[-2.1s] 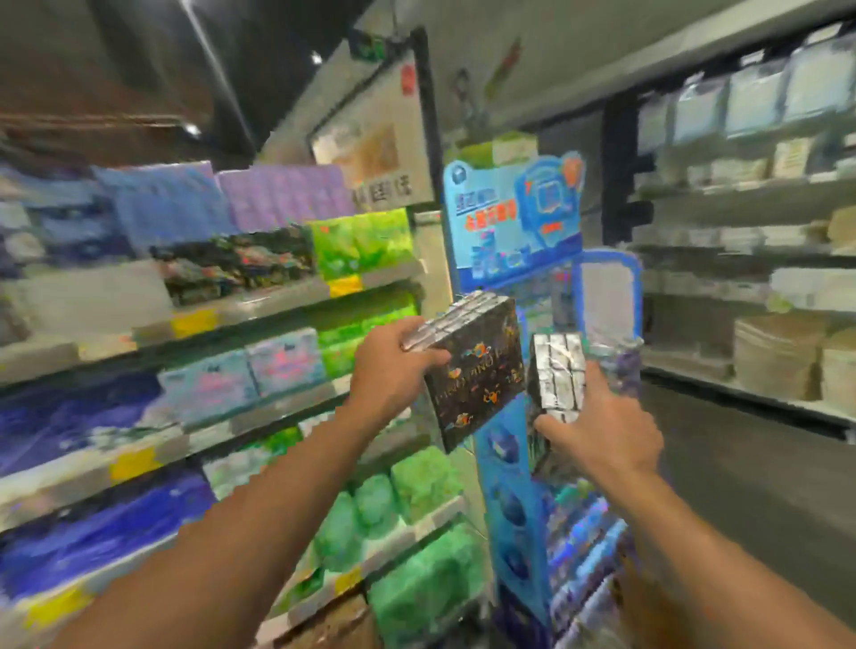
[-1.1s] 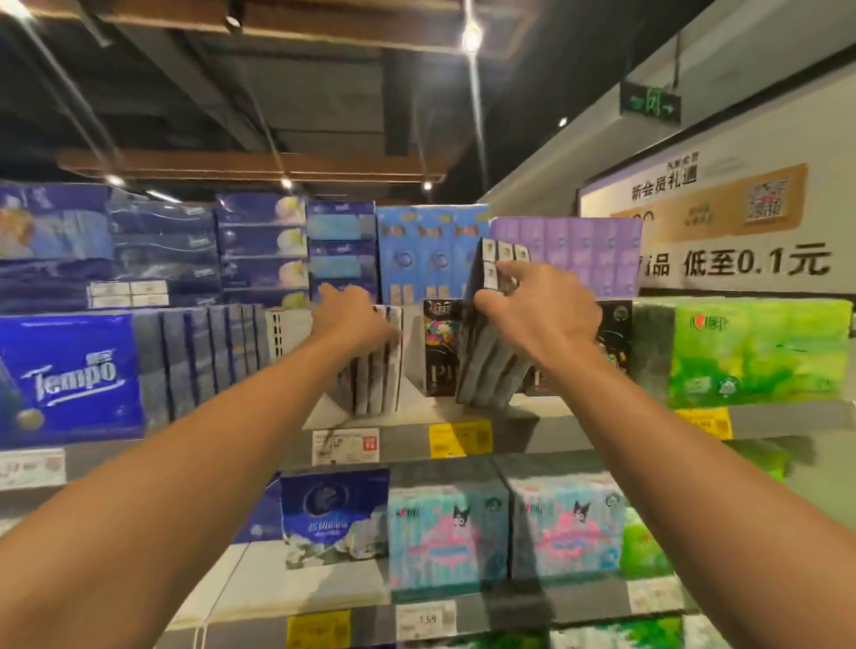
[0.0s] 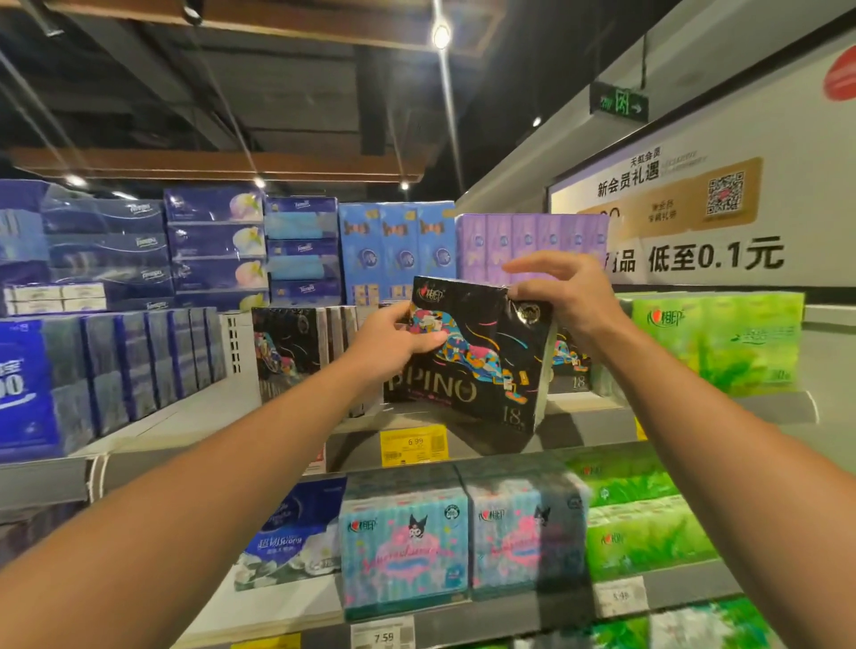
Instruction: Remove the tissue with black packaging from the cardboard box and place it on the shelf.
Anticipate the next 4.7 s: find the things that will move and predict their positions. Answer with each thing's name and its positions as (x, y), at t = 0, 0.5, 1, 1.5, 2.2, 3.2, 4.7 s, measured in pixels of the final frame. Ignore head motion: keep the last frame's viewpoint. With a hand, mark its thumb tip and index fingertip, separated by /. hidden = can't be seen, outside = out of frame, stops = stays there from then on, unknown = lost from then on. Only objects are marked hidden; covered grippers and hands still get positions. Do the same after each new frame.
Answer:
black PINO tissue pack: (302, 353) (302, 353) (311, 365) (370, 371) (428, 356) stops
black PINO tissue pack: (475, 353) (521, 344) (554, 352) stops
left hand: (445, 332)/(438, 315) (497, 336)/(465, 312) (324, 289)/(306, 296) (371, 282)/(360, 297) (395, 306)/(415, 334) (461, 388)/(445, 371) unknown
right hand: (508, 292)/(505, 274) (500, 322)/(485, 273) (536, 334)/(515, 299) (357, 365)/(375, 294) (442, 353)/(461, 298) (520, 434)/(560, 359) unknown

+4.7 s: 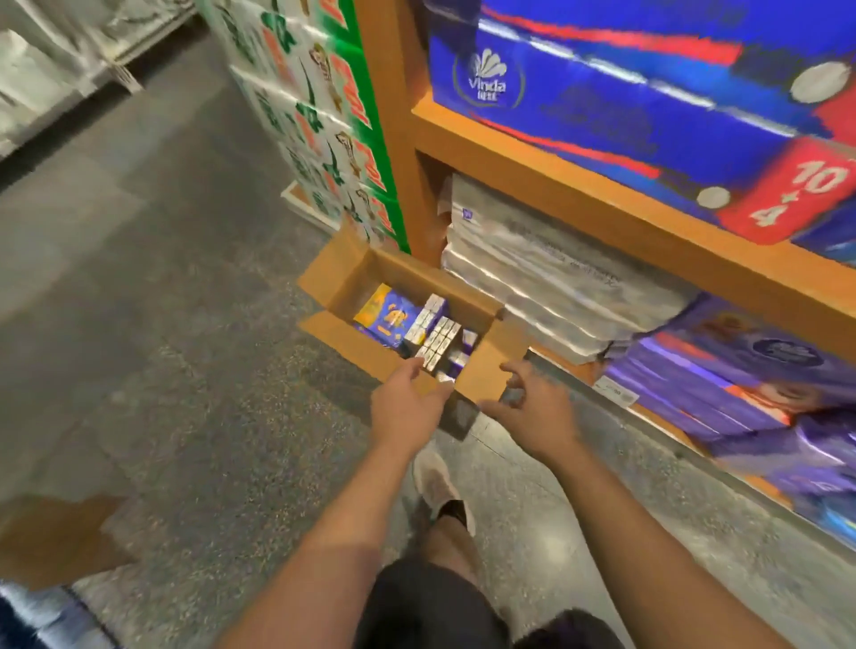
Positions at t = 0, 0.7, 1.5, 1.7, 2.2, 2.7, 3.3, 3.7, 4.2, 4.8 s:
black PINO tissue pack: (439, 344) (435, 333) (402, 267) (314, 237) hidden hidden hidden hidden hidden hidden
blue and yellow Tempo bear tissue pack: (424, 322) (427, 307) (360, 260) (244, 241) hidden hidden hidden hidden hidden hidden
left hand: (449, 380)/(424, 357) (429, 320)/(413, 308) (355, 267)/(346, 265) (239, 246)/(222, 250) unknown
right hand: (475, 400)/(497, 364) (427, 325)/(460, 322) (394, 280)/(423, 222) (303, 245)/(324, 153) unknown

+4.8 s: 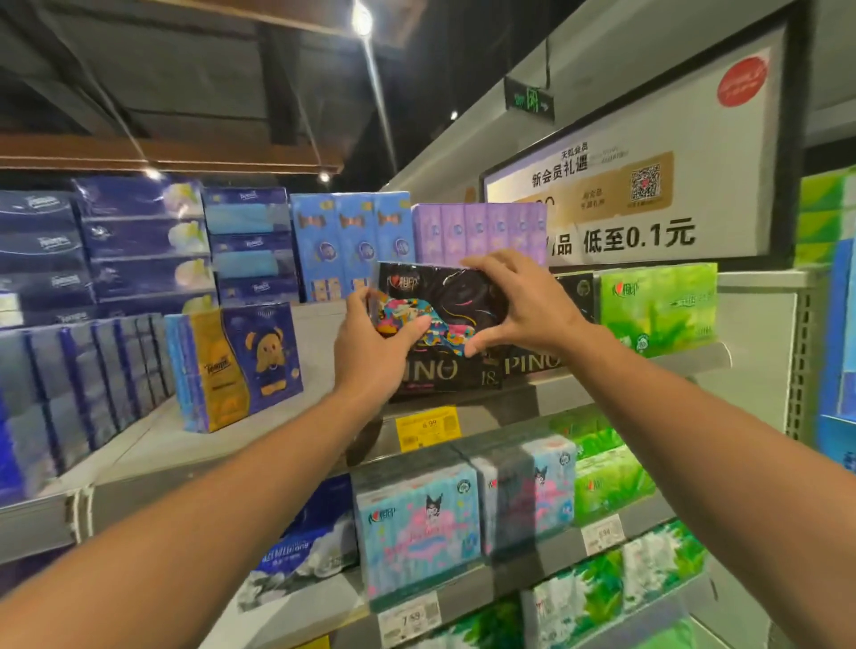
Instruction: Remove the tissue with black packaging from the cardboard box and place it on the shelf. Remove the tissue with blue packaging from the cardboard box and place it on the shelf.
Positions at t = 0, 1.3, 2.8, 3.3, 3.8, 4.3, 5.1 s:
blue and yellow Tempo bear tissue pack: (237, 364) (232, 364) (295, 376) hidden hidden hidden hidden
left hand: (425, 313)/(374, 287) (205, 355)/(176, 327) (315, 456)/(287, 420) unknown
right hand: (459, 349)/(462, 260) (254, 341)/(249, 289) (370, 460)/(373, 361) unknown

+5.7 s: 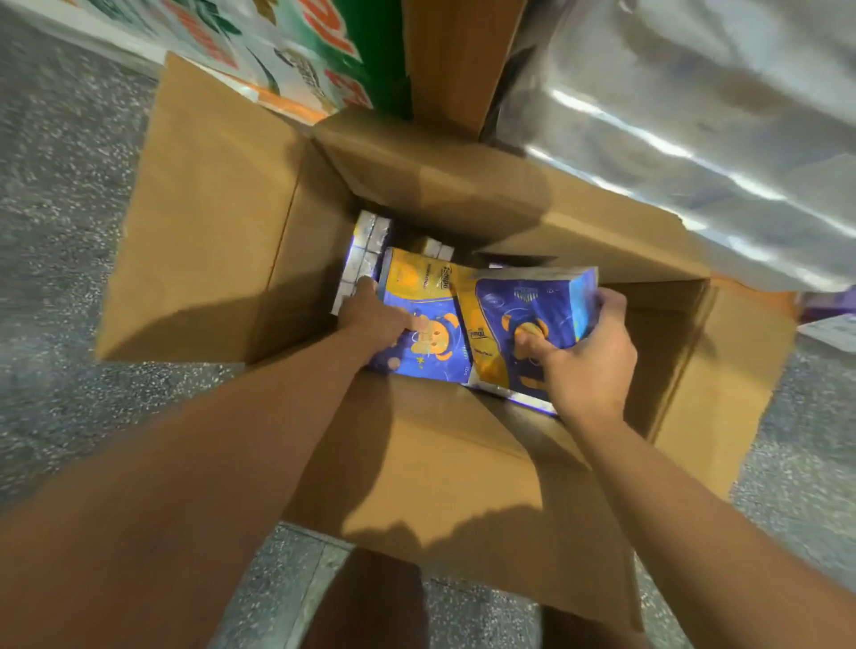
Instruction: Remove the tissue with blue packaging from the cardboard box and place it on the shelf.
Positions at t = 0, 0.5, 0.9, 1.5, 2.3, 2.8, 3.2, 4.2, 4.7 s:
blue and yellow Tempo bear tissue pack: (524, 332) (541, 225) hidden hidden hidden hidden hidden hidden hidden
blue and yellow Tempo bear tissue pack: (423, 318) (272, 165) hidden hidden hidden hidden hidden hidden hidden
left hand: (430, 325)/(385, 296) (288, 278)/(133, 183) unknown
right hand: (514, 336)/(569, 299) (555, 327)/(668, 106) unknown

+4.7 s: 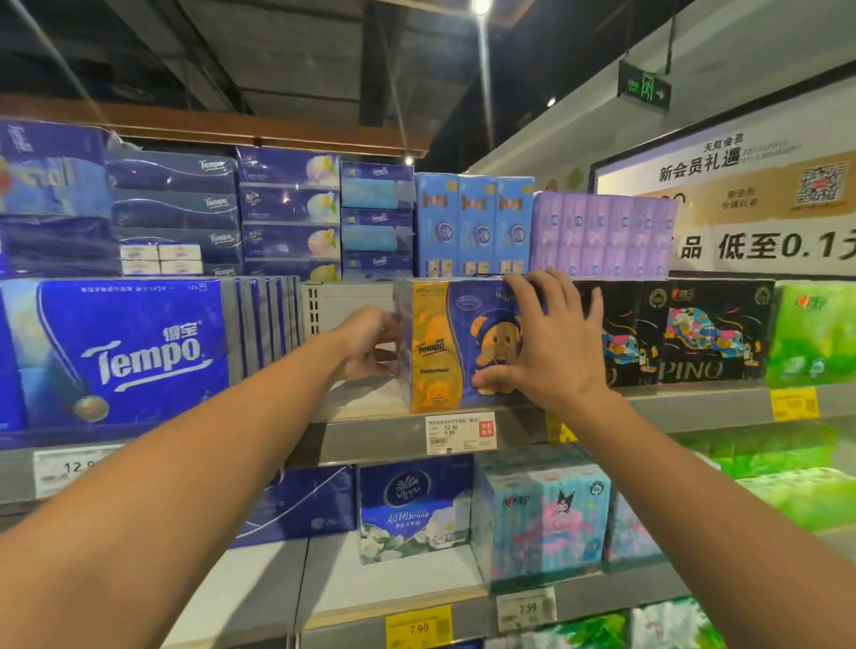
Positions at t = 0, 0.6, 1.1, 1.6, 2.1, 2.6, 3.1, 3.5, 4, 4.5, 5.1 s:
blue and yellow Tempo bear tissue pack: (475, 343) (498, 349) (480, 370) stops
left hand: (397, 331)/(417, 331) (415, 325)/(397, 319) outside unknown
right hand: (469, 380)/(511, 276) (493, 397)/(520, 324) outside unknown

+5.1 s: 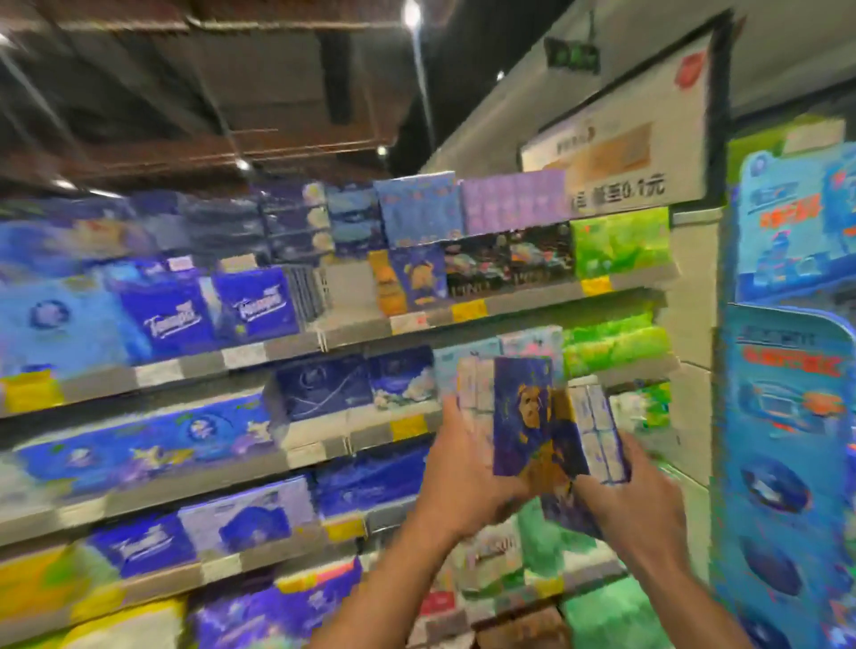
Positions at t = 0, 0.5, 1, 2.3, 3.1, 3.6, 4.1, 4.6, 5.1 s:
blue and yellow Tempo bear tissue pack: (508, 422) (337, 246) (342, 279) (331, 270) stops
blue and yellow Tempo bear tissue pack: (586, 452) (405, 277) (411, 258) (411, 263) (400, 273) stops
left hand: (563, 478)/(500, 391) (330, 237)/(299, 206) (335, 259)/(316, 246) (379, 247)/(377, 249) (381, 244)/(387, 248) (383, 250)/(388, 252) (383, 250)/(386, 248) (361, 240)/(369, 243) (376, 278)/(382, 281)
right hand: (578, 480)/(593, 445) (418, 282)/(432, 248) (425, 253)/(427, 222) (416, 229)/(407, 218) (387, 259)/(407, 237) (394, 267)/(408, 236) (398, 300)/(410, 250) (382, 286)/(395, 249) (383, 284)/(397, 251)

